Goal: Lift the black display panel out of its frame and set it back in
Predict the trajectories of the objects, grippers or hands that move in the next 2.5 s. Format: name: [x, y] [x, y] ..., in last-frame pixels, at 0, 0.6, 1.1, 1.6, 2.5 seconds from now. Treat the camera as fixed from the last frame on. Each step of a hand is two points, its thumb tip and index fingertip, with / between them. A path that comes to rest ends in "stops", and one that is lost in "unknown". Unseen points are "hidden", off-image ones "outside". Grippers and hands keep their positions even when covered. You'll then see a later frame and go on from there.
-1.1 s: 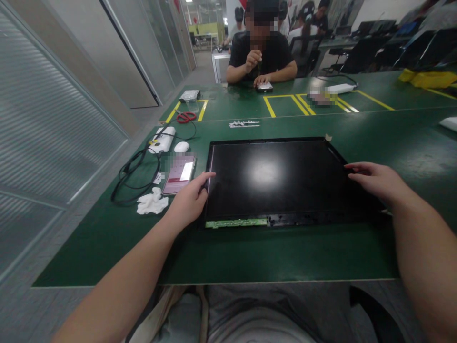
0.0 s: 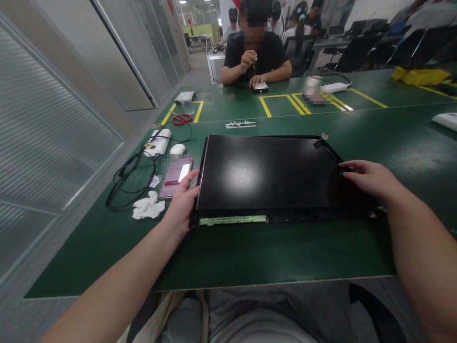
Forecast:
black display panel: [271, 173] [272, 171] [272, 171] [272, 171] [276, 161]
left hand: [209, 184]/[198, 171] [214, 184]/[209, 175] [214, 185]/[210, 175] [205, 179]/[216, 171] [214, 192]/[213, 161]
right hand: [342, 174]/[338, 168] [342, 174]/[338, 168] [342, 174]/[338, 168] [342, 174]/[338, 169] [345, 163]/[342, 166]

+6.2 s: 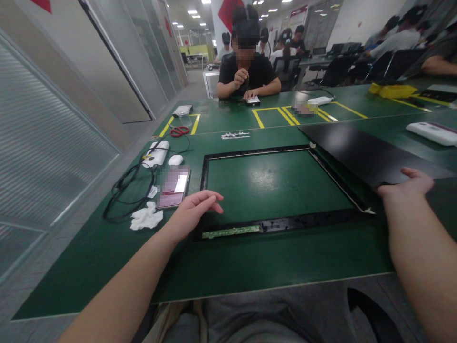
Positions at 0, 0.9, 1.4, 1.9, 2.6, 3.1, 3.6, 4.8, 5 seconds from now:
black display panel: [371, 155] [374, 142] [321, 144] [273, 175] [264, 179] [266, 180] [268, 180] stops
left hand: [219, 196]/[222, 200] [218, 196]/[221, 197] [189, 177]/[206, 178] [194, 187]/[199, 173] [198, 192]/[196, 174] [203, 193]/[200, 176] [207, 192]/[206, 176] [209, 194]/[208, 180] [210, 194]/[208, 180]
right hand: [401, 167]/[403, 164] [404, 158]/[415, 164] [403, 158]/[408, 156] unknown

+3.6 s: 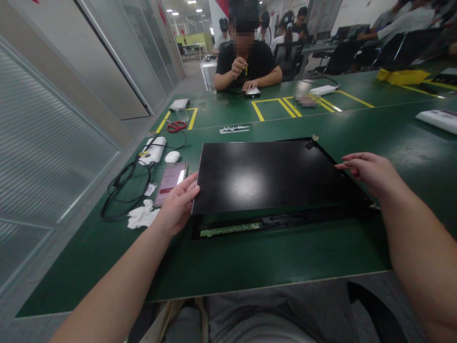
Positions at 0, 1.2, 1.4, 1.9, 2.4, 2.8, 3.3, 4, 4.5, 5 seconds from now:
left hand: [205, 189]/[203, 173] [206, 191]/[205, 176] [207, 191]/[206, 176] [208, 191]/[204, 179] [212, 196]/[203, 181] [211, 198]/[201, 184] [210, 197]/[203, 181] stops
right hand: [343, 165]/[342, 161] [338, 169]/[337, 166] stops

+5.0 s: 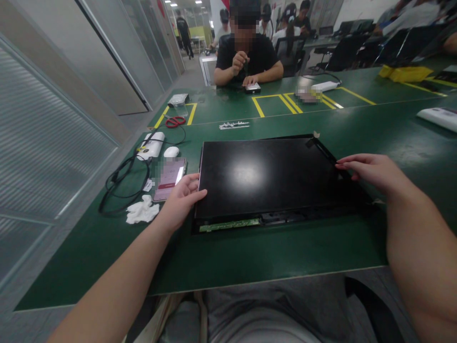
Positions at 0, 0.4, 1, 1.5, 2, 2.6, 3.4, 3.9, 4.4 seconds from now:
left hand: [211, 192]/[204, 178] [210, 195]/[205, 181] [210, 196]/[209, 184] [210, 196]/[208, 184] [216, 202]/[212, 181] [221, 215]/[228, 207] [218, 217]/[218, 221] stops

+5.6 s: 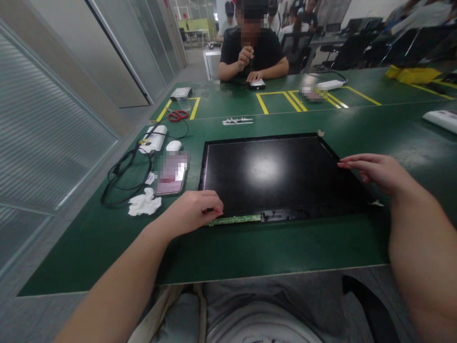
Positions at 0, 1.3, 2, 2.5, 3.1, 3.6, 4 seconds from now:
left hand: [219, 210]/[219, 218] [214, 207]/[216, 204] [217, 207]/[218, 202] [208, 185]/[213, 185] [210, 193]/[211, 181] [211, 187]/[210, 176] [211, 179]/[208, 172]
right hand: [344, 164]/[340, 163] [336, 167]/[331, 164] [334, 167]/[330, 165] [342, 161]/[338, 157] [338, 169]/[336, 164] stops

